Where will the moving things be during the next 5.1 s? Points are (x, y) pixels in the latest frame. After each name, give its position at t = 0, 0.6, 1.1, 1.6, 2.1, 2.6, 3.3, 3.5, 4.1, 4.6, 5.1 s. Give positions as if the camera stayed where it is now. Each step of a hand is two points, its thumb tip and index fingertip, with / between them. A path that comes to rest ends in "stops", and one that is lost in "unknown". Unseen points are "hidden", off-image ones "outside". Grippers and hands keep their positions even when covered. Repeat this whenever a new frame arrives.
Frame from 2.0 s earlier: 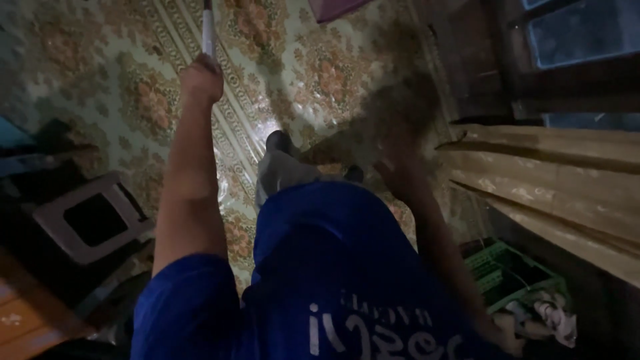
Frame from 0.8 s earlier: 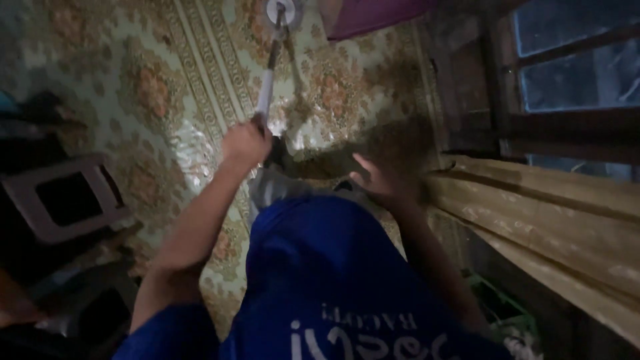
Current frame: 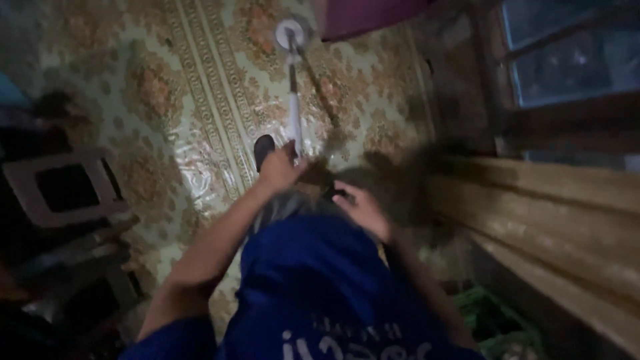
white-handled spin mop: (294, 90) (262, 127) (261, 127) (265, 158) (273, 82) (242, 67) (56, 83) (27, 87) (170, 111) (318, 117) (242, 115)
left hand: (306, 158)/(293, 145) (221, 219)/(217, 196) (143, 235)/(145, 214) (132, 228)/(136, 207) (122, 219)/(122, 198) (123, 215)/(125, 195) (66, 225)/(67, 206) (59, 225)/(60, 205) (96, 217)/(100, 197) (171, 214)/(175, 190) (143, 218)/(146, 193)
right hand: (336, 196)/(337, 182) (277, 184)/(273, 181) (281, 180)/(292, 184) (297, 223)/(299, 199) (300, 135)/(312, 118) (281, 124)/(284, 104) (122, 128)/(121, 108) (84, 124)/(93, 110) (226, 147)/(234, 135) (351, 176)/(368, 171) (301, 167)/(309, 155)

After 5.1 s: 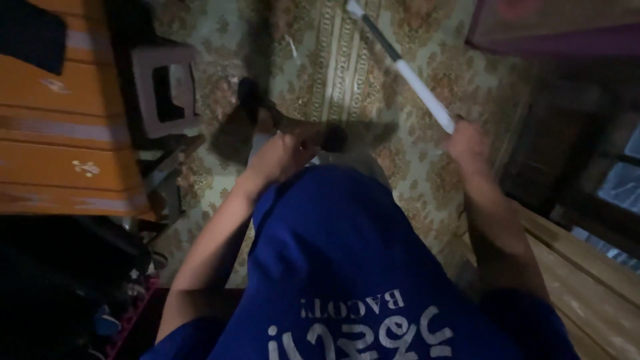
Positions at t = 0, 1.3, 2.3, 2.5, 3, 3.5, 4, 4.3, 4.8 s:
white-handled spin mop: (396, 58) (451, 81) (327, 17) (300, 9) (383, 45) (550, 102) (459, 75) (336, 41) (332, 30)
left hand: (317, 151)/(320, 125) (346, 140)/(350, 114) (303, 137)/(306, 113) (293, 134)/(296, 114) (335, 136)/(343, 109) (427, 144)/(429, 120) (378, 150)/(372, 143) (323, 168)/(314, 160) (319, 175)/(313, 159)
right hand: (443, 136)/(453, 125) (493, 141)/(501, 148) (382, 67)/(393, 65) (344, 52)/(354, 54) (440, 95)/(450, 93) (586, 170)/(600, 171) (516, 129)/(531, 128) (390, 88)/(398, 83) (379, 80)/(378, 62)

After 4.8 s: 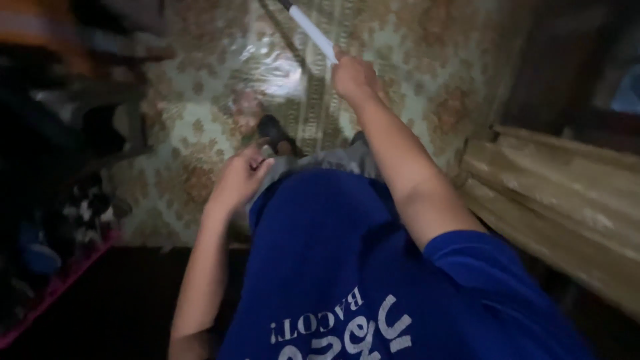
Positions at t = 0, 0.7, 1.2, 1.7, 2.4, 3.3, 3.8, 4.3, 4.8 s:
white-handled spin mop: (290, 7) (497, 92) (429, 78) (235, 29) (342, 73) (423, 98) (272, 77) (259, 69) (381, 125)
left hand: (272, 163)/(266, 146) (396, 175)/(399, 150) (362, 172)/(362, 148) (255, 187)/(251, 166) (280, 169)/(281, 148) (362, 191)/(361, 171) (341, 254)/(359, 219) (309, 231)/(325, 212) (300, 176)/(285, 182)
right hand: (338, 67)/(337, 47) (497, 152)/(505, 142) (455, 151)/(458, 127) (280, 85)/(278, 65) (382, 128)/(385, 112) (466, 164)/(466, 142) (321, 127)/(318, 107) (308, 116)/(306, 98) (414, 182)/(419, 167)

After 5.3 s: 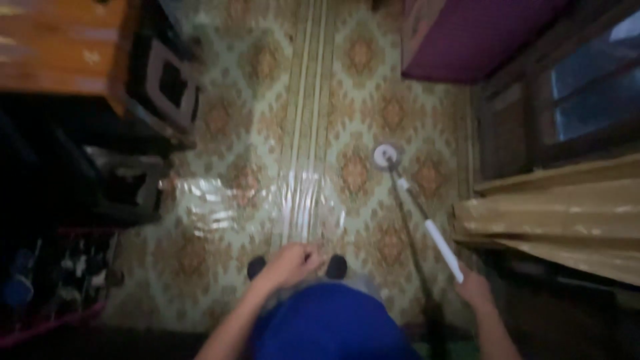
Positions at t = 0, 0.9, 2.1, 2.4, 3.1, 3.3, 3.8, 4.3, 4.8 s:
white-handled spin mop: (425, 217) (303, 118) (491, 177) (432, 175) (305, 149) (341, 155) (512, 195) (519, 195) (344, 176)
left hand: (324, 255)/(309, 260) (346, 232)/(334, 243) (376, 230)/(372, 229) (358, 237)/(355, 234) (343, 233)/(338, 232) (356, 223)/(353, 223) (427, 210)/(420, 209) (415, 222)/(410, 219) (363, 243)/(360, 241)
right hand: (456, 275)/(456, 254) (339, 153)/(340, 145) (544, 247)/(549, 235) (502, 227)/(504, 215) (344, 174)/(353, 169) (394, 182)/(402, 177) (592, 250)/(600, 249) (607, 249)/(626, 242) (406, 199)/(414, 191)

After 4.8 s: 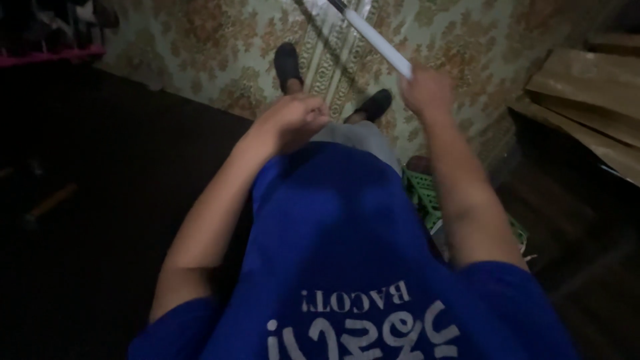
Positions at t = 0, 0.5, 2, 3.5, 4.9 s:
white-handled spin mop: (344, 10) outside outside outside outside
left hand: (325, 125)/(323, 120) (253, 98)/(257, 94) outside outside outside
right hand: (401, 80)/(416, 73) (334, 45)/(345, 44) outside outside outside

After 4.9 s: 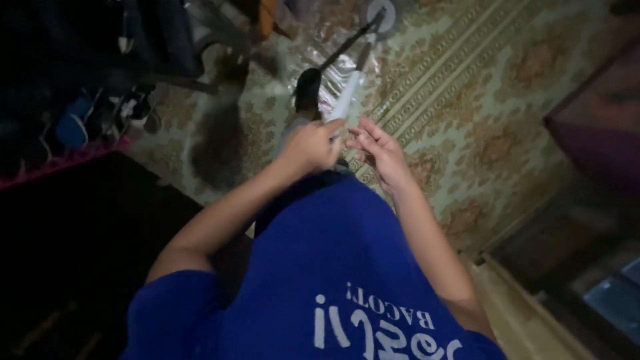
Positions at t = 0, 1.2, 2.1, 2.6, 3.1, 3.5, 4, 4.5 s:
white-handled spin mop: (359, 68) outside (379, 36) (407, 20) outside outside (448, 40) outside
left hand: (338, 143)/(342, 124) (404, 4)/outside (324, 107)/(327, 84) (349, 88)/(353, 66) outside (415, 32)/(415, 13) (394, 109)/(394, 81) (435, 49)/(431, 28)
right hand: (364, 136)/(361, 121) (457, 157)/(465, 145) (446, 123)/(452, 111) (460, 139)/(467, 127) (485, 174)/(492, 167) (481, 159)/(486, 153) (471, 133)/(476, 123) (480, 153)/(488, 143)

